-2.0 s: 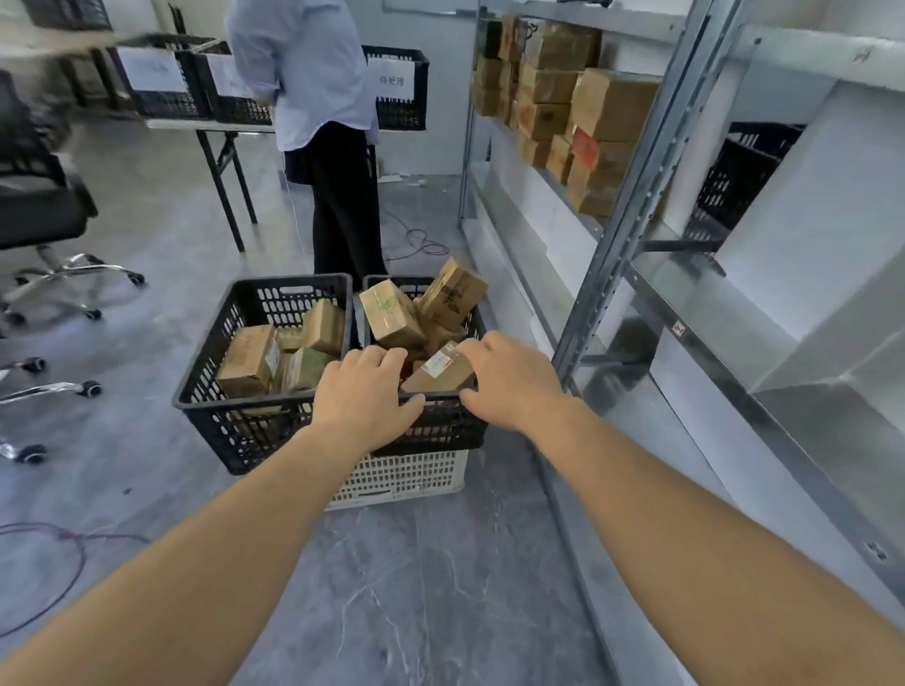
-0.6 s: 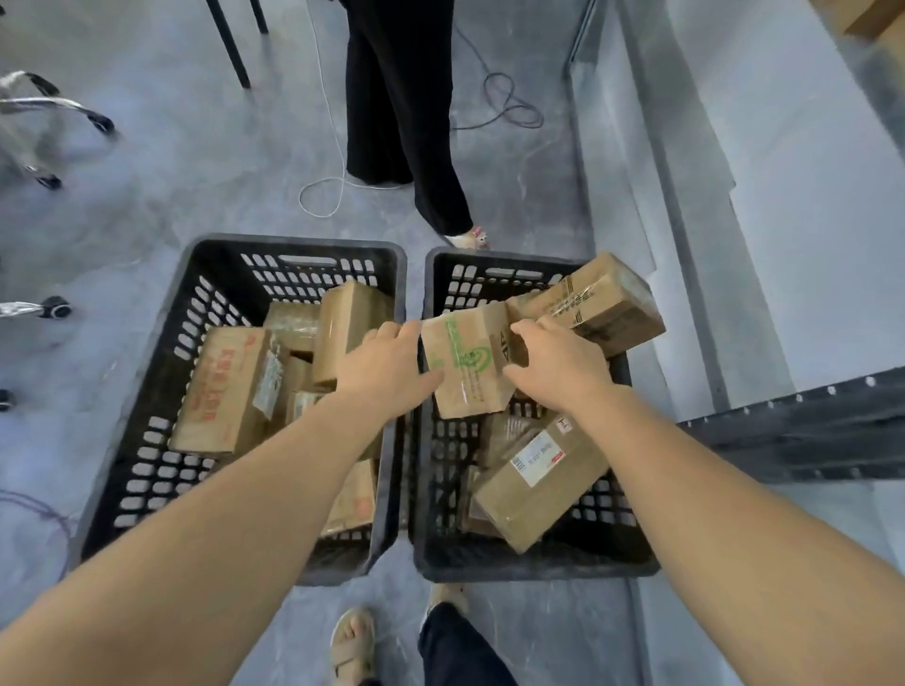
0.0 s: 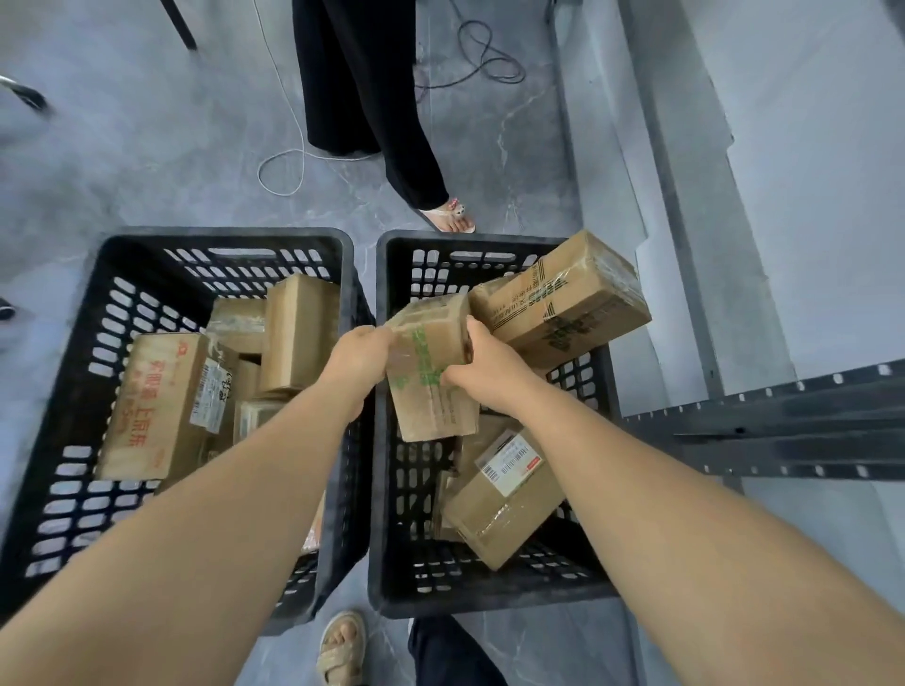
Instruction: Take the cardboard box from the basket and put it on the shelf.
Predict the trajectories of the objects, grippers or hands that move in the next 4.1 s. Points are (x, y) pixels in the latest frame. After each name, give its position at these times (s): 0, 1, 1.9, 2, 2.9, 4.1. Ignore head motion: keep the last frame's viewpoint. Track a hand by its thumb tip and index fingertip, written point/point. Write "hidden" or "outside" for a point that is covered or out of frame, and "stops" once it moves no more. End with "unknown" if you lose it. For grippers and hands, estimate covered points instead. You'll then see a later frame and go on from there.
cardboard box labeled 7786: (431, 368) (382, 394) outside hidden hidden hidden
left hand: (389, 337)/(397, 344) (355, 471)/(299, 316) outside/(493, 530) unknown
right hand: (440, 373)/(464, 314) (375, 495)/(454, 372) outside unknown

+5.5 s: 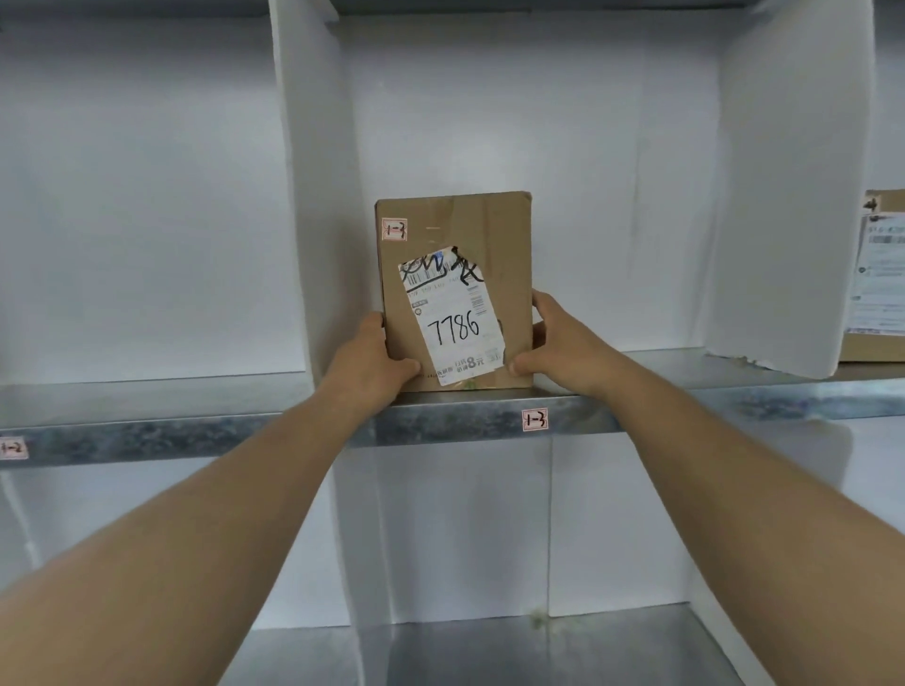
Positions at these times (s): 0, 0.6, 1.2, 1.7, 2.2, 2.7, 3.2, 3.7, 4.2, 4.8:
cardboard box labeled 7786: (455, 291) (475, 291) (489, 293) hidden hidden hidden hidden hidden hidden hidden
left hand: (418, 361)/(395, 320) (430, 367)/(404, 315) (326, 447)/(289, 381) outside unknown
right hand: (508, 368)/(514, 292) (524, 372)/(541, 296) (456, 417)/(444, 360) outside unknown

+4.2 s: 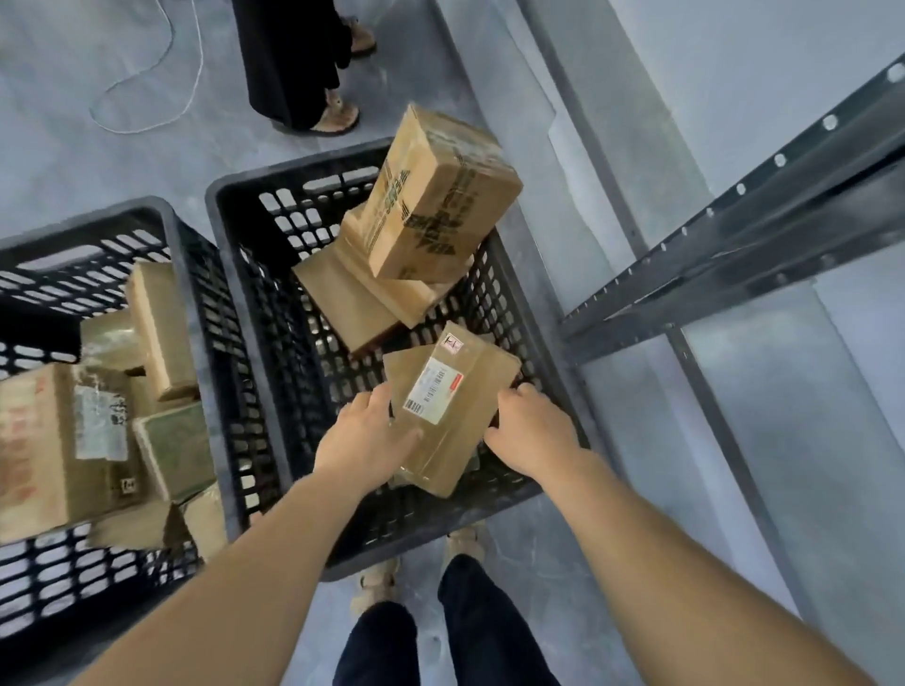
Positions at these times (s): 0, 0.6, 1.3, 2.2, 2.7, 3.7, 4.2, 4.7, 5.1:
narrow taped cardboard box marked 1-1: (452, 407) (427, 394) (409, 366) hidden hidden hidden hidden hidden hidden
left hand: (418, 423)/(391, 377) (405, 424)/(394, 388) (317, 486)/(322, 332) unknown
right hand: (488, 423)/(496, 403) (426, 439)/(451, 411) (420, 588)/(527, 361) unknown

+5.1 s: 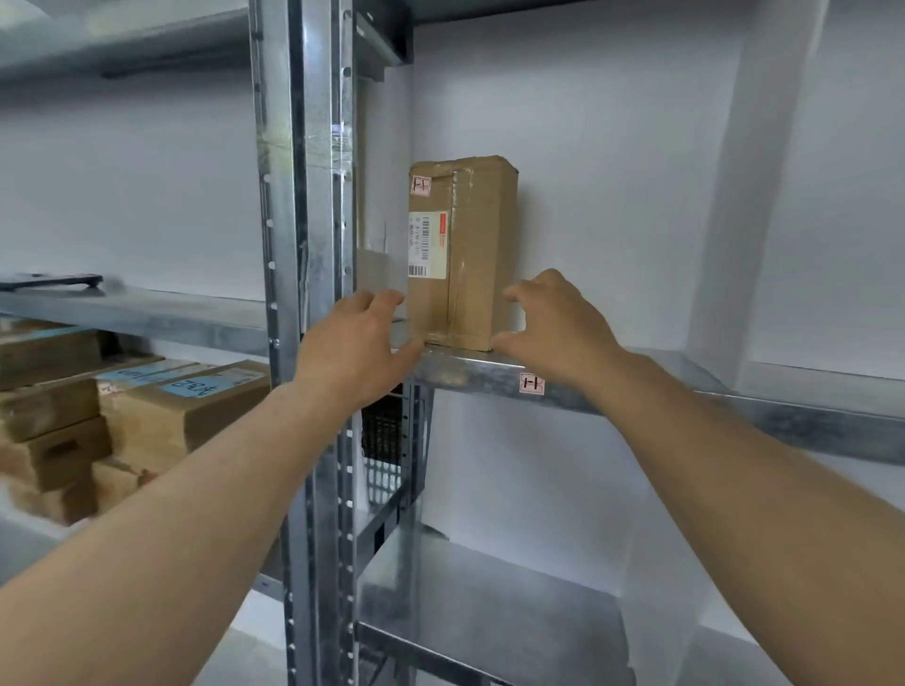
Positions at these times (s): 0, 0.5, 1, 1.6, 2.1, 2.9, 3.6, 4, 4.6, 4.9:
left hand: (422, 332)/(401, 283) (345, 577)/(304, 513) outside outside outside outside outside outside unknown
right hand: (498, 335)/(505, 300) (408, 554)/(400, 494) outside outside outside outside outside outside outside outside

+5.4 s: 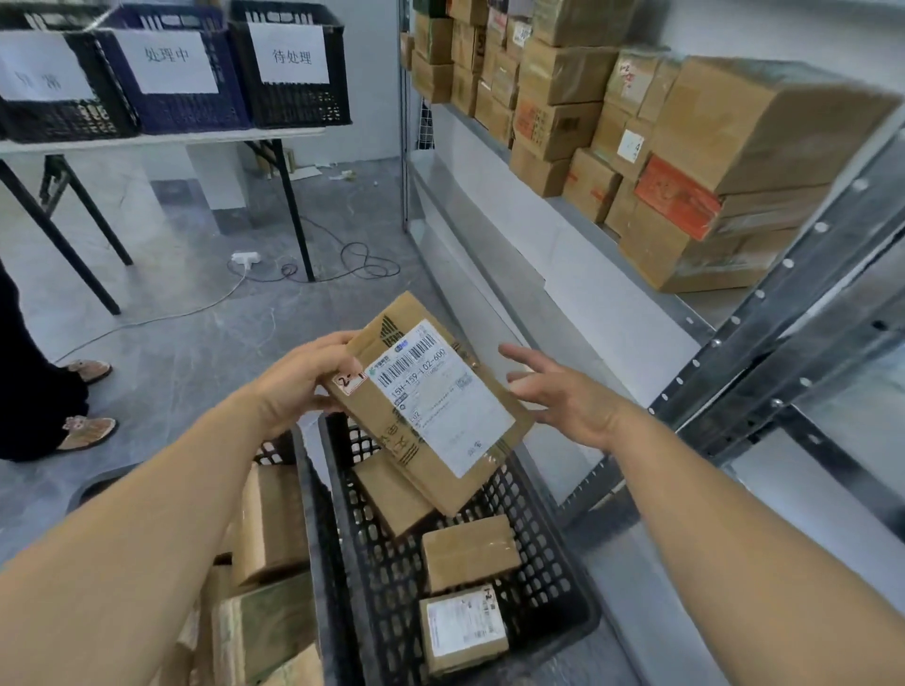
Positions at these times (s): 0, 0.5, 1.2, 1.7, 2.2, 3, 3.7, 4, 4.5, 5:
printed cardboard box marked 2-4: (428, 403) (594, 357) outside hidden hidden hidden hidden hidden hidden hidden
left hand: (358, 370)/(386, 344) (527, 396)/(507, 339) outside unknown
right hand: (509, 395)/(492, 348) (630, 419)/(622, 362) outside unknown

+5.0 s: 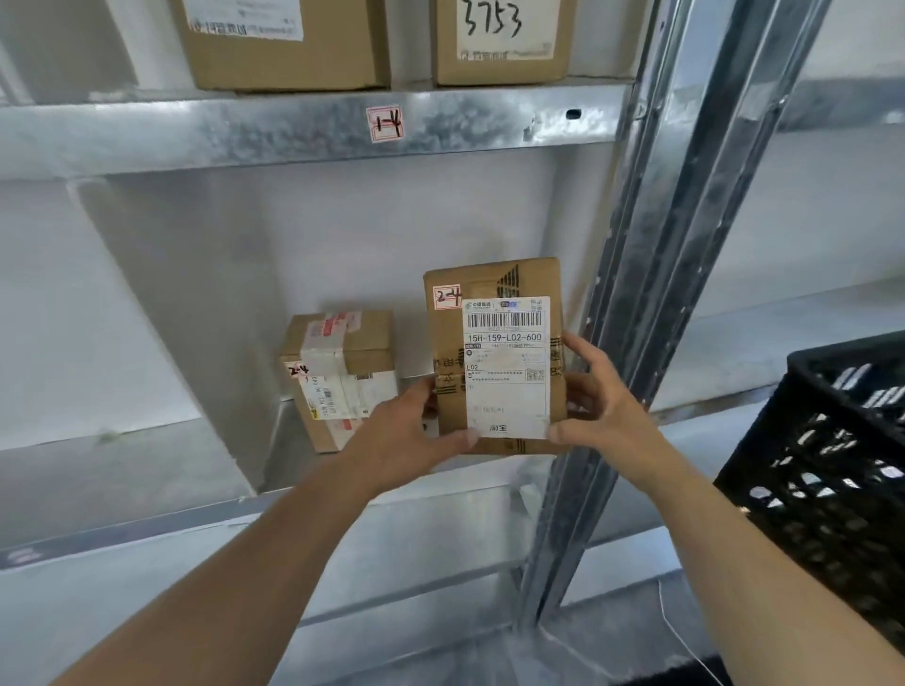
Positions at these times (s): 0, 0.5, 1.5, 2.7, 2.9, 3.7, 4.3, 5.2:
left hand: (479, 434)/(453, 377) (473, 405)/(443, 372) (351, 561)/(307, 514) unknown
right hand: (540, 439)/(557, 337) (516, 413)/(531, 346) (428, 537)/(428, 482) unknown

